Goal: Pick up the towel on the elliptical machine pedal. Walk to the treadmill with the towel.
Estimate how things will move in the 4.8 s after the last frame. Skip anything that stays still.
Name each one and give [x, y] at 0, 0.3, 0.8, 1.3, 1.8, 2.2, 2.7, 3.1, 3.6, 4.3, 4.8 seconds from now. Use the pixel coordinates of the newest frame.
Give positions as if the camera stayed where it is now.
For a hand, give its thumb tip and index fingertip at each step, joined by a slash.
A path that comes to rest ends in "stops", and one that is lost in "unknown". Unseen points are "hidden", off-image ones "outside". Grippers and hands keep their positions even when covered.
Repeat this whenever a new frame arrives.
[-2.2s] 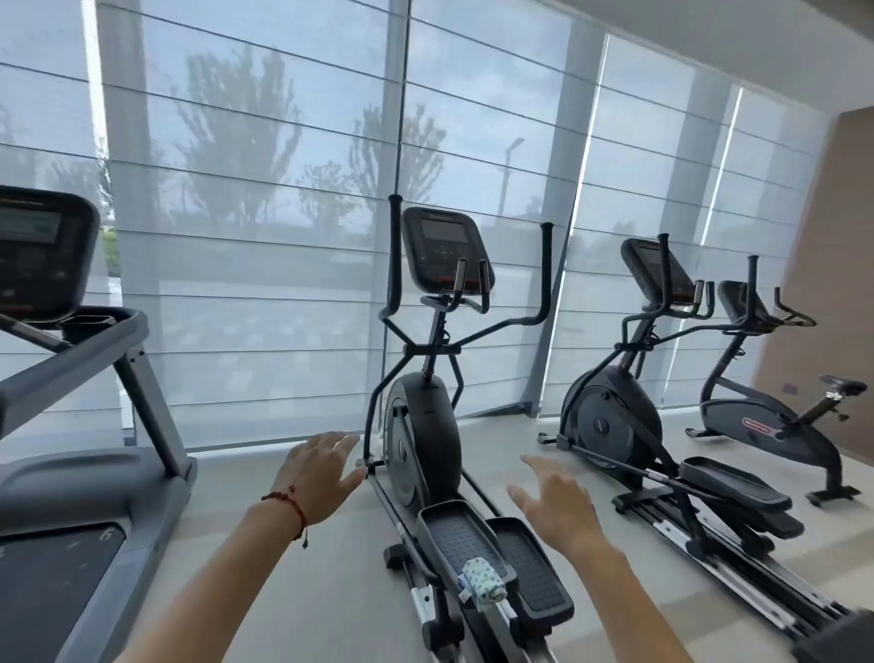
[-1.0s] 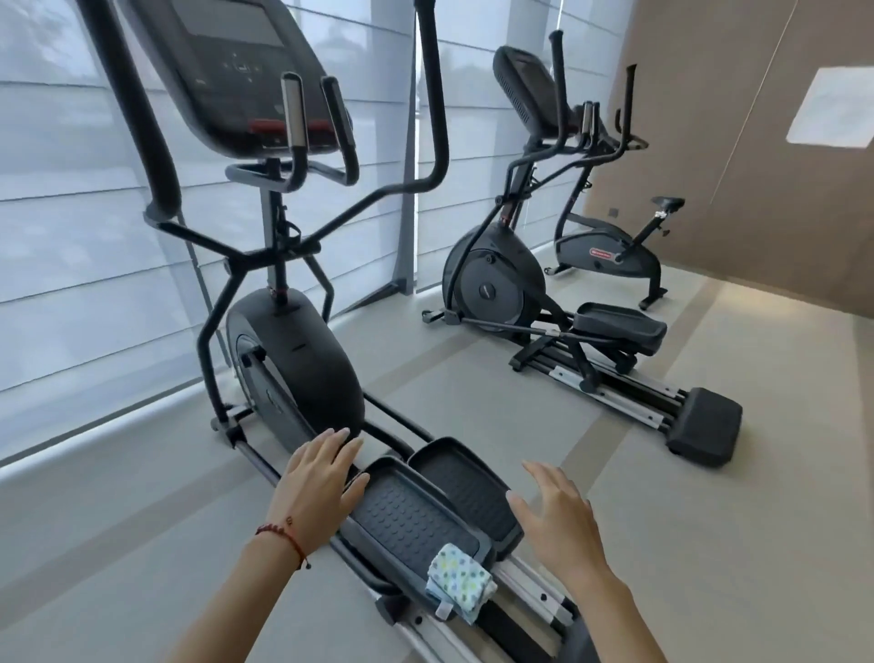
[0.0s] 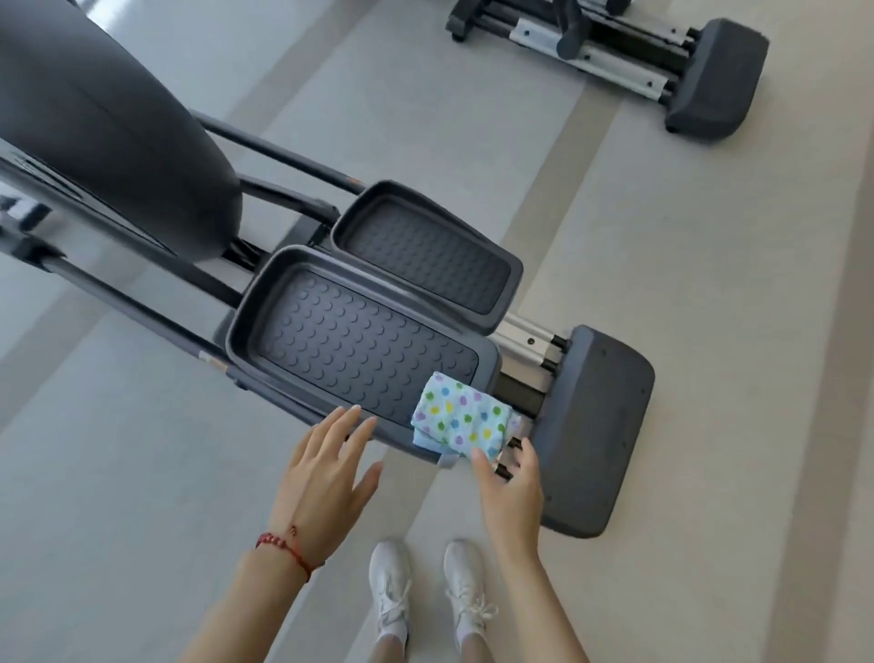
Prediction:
polka-dot towel: [462, 417] [462, 418] [473, 403] [472, 396] [462, 403] [405, 480] [368, 615] outside hidden hidden hidden
left hand: [383, 452]/[367, 429] [387, 441]/[374, 428] [388, 446]/[374, 433] [384, 456]/[373, 438] [367, 468]/[360, 444] [247, 523]/[241, 471] outside outside unknown
right hand: [475, 449]/[517, 429] [469, 439]/[477, 436] [495, 394]/[501, 392] [486, 382]/[485, 394] [467, 405]/[473, 397] [394, 465]/[410, 437] [331, 616]/[336, 555] outside unknown

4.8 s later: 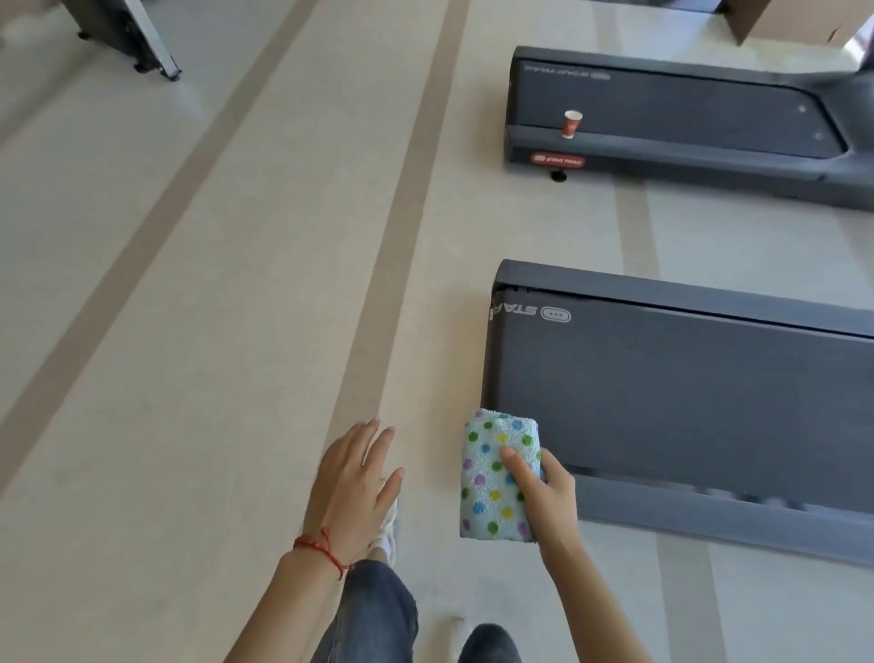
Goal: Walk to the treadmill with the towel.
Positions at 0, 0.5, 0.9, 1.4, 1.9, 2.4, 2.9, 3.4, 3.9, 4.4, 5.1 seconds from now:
polka-dot towel: [498, 476] [454, 267] [467, 156] [481, 67] [522, 25] [607, 9] [675, 6] [748, 22] outside outside outside
left hand: [401, 449]/[388, 445] [375, 227]/[370, 244] [409, 133]/[402, 157] [435, 41]/[428, 68] [485, 10]/[485, 21] outside/[579, 1] outside outside/[744, 21] outside outside outside
right hand: [502, 450]/[506, 461] [461, 250]/[461, 261] [472, 141]/[471, 150] [488, 56]/[485, 64] [530, 17]/[528, 22] outside/[615, 9] [689, 2]/[685, 7] [763, 18]/[758, 24] outside outside outside

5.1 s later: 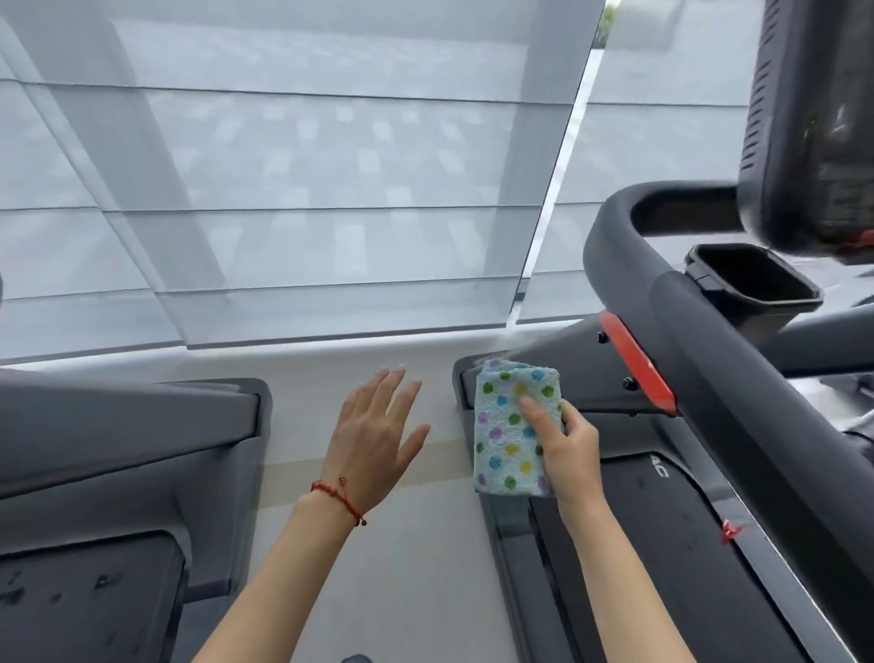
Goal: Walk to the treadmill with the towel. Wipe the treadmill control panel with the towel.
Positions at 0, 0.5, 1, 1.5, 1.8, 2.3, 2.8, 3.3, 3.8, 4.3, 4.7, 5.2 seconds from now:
polka-dot towel: [515, 428] [604, 285] [783, 217] outside outside outside outside outside outside outside outside outside
left hand: [429, 414]/[414, 383] [501, 269]/[495, 240] [649, 206]/[648, 174] [792, 127]/[784, 93] [852, 67]/[841, 32] [834, 19]/outside outside outside outside outside stops
right hand: [520, 400]/[521, 405] [617, 251]/[621, 260] [816, 174]/[817, 187] outside outside outside outside outside outside outside outside outside

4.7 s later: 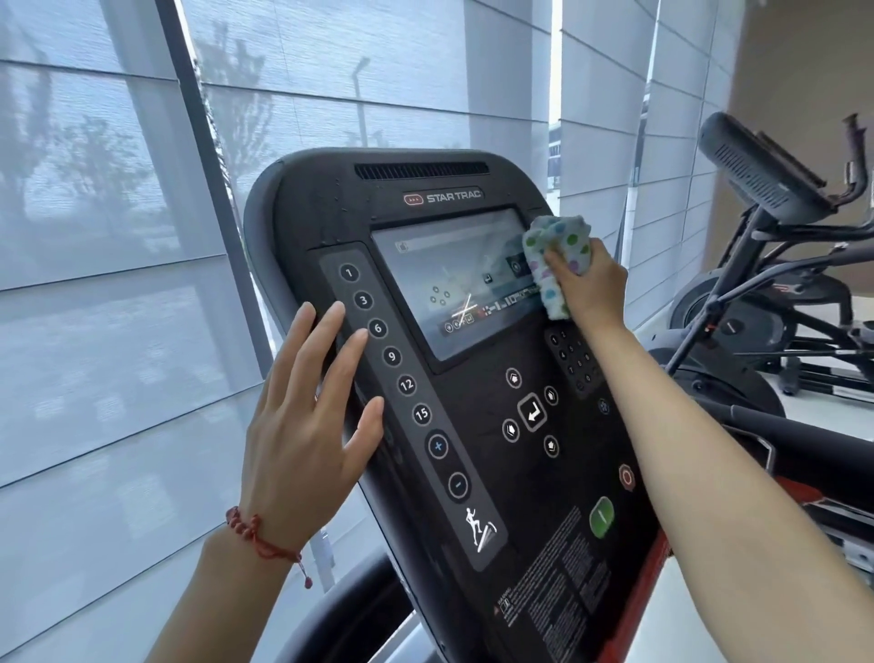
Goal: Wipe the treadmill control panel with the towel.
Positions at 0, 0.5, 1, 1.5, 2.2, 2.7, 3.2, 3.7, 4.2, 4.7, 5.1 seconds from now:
polka-dot towel: [556, 260] [484, 303] [341, 244] [351, 223] [408, 349] [490, 500] [549, 410] [485, 415] [566, 343] [490, 460] [599, 377]
left hand: [373, 381]/[357, 329] [373, 383]/[355, 329] [367, 389]/[340, 332] [348, 411]/[332, 346] [353, 415]/[326, 352] [382, 434]/[363, 374] [419, 447]/[409, 391] stops
right hand: [543, 248]/[564, 252] [460, 289]/[482, 291] [314, 219]/[355, 230] [326, 200]/[362, 219] [393, 331]/[417, 338] [477, 485]/[491, 478] [537, 389]/[551, 396] [467, 397]/[489, 392] [554, 331]/[567, 342] [490, 446]/[502, 427] [587, 365]/[597, 374]

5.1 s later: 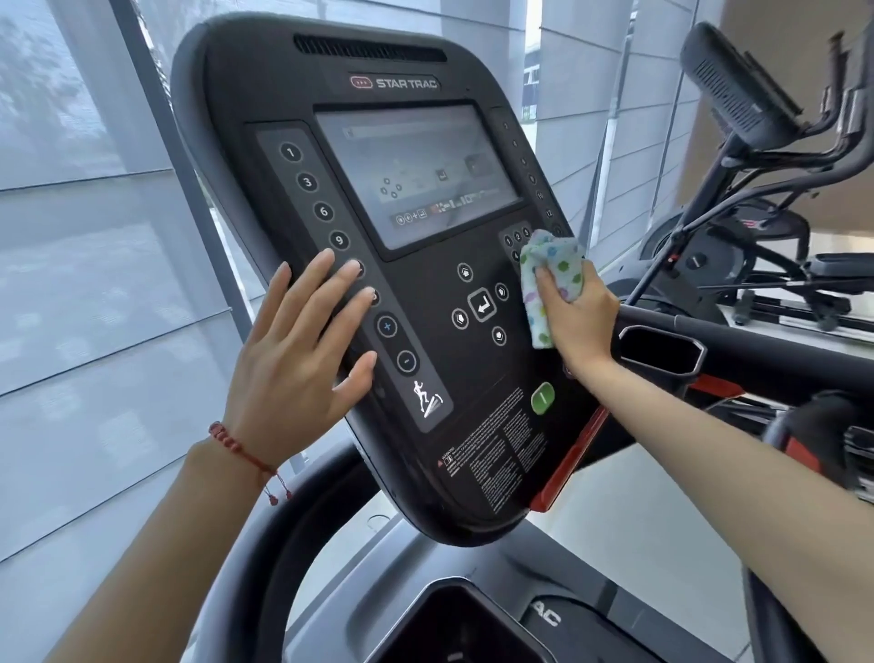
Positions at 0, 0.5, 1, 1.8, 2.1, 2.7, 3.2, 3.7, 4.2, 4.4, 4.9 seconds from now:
polka-dot towel: [550, 279] [459, 432] [581, 315] [603, 301] [609, 311] [536, 144] [514, 114] [588, 264] [562, 260] [495, 247] [134, 418]
left hand: [370, 330]/[359, 282] [368, 329]/[358, 282] [368, 330]/[358, 283] [369, 330]/[358, 284] [370, 324]/[358, 280] [342, 269]/[334, 231] [341, 273]/[335, 231] [344, 271]/[334, 232] [322, 289]/[310, 231] [261, 316]/[242, 257] outside
right hand: [539, 267]/[549, 277] [450, 425]/[471, 417] [576, 299]/[588, 303] [601, 285]/[612, 299] [613, 295]/[626, 308] [534, 123]/[545, 139] [513, 91]/[521, 116] [587, 242]/[594, 264] [558, 227]/[566, 243] [485, 210]/[496, 224] [92, 371]/[135, 390]

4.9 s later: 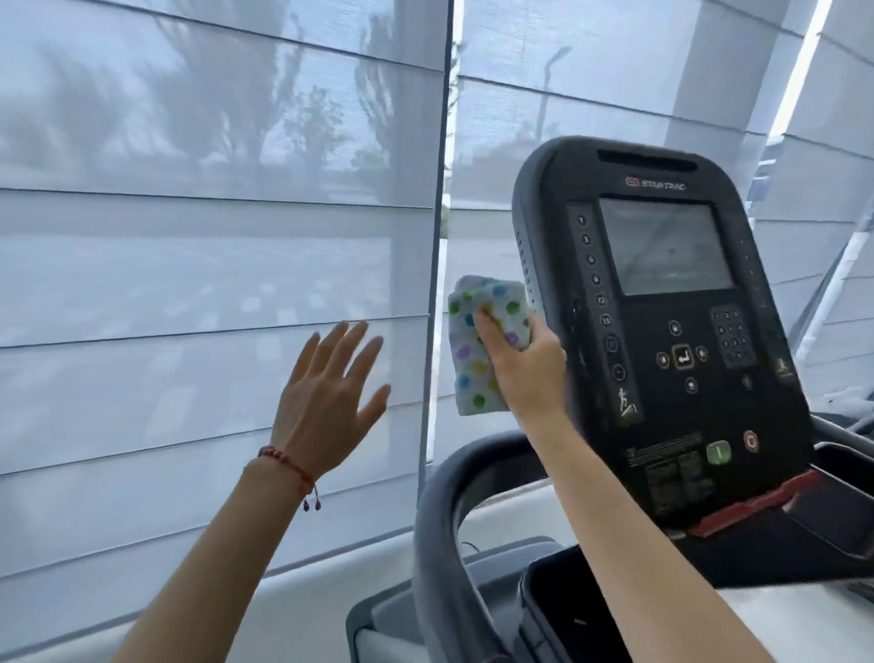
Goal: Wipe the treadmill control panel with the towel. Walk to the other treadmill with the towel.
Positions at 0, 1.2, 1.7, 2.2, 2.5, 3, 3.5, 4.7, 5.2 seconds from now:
polka-dot towel: [486, 339] outside outside hidden hidden hidden hidden hidden hidden
left hand: [388, 377]/[370, 343] outside unknown
right hand: [478, 310]/[494, 325] outside outside unknown

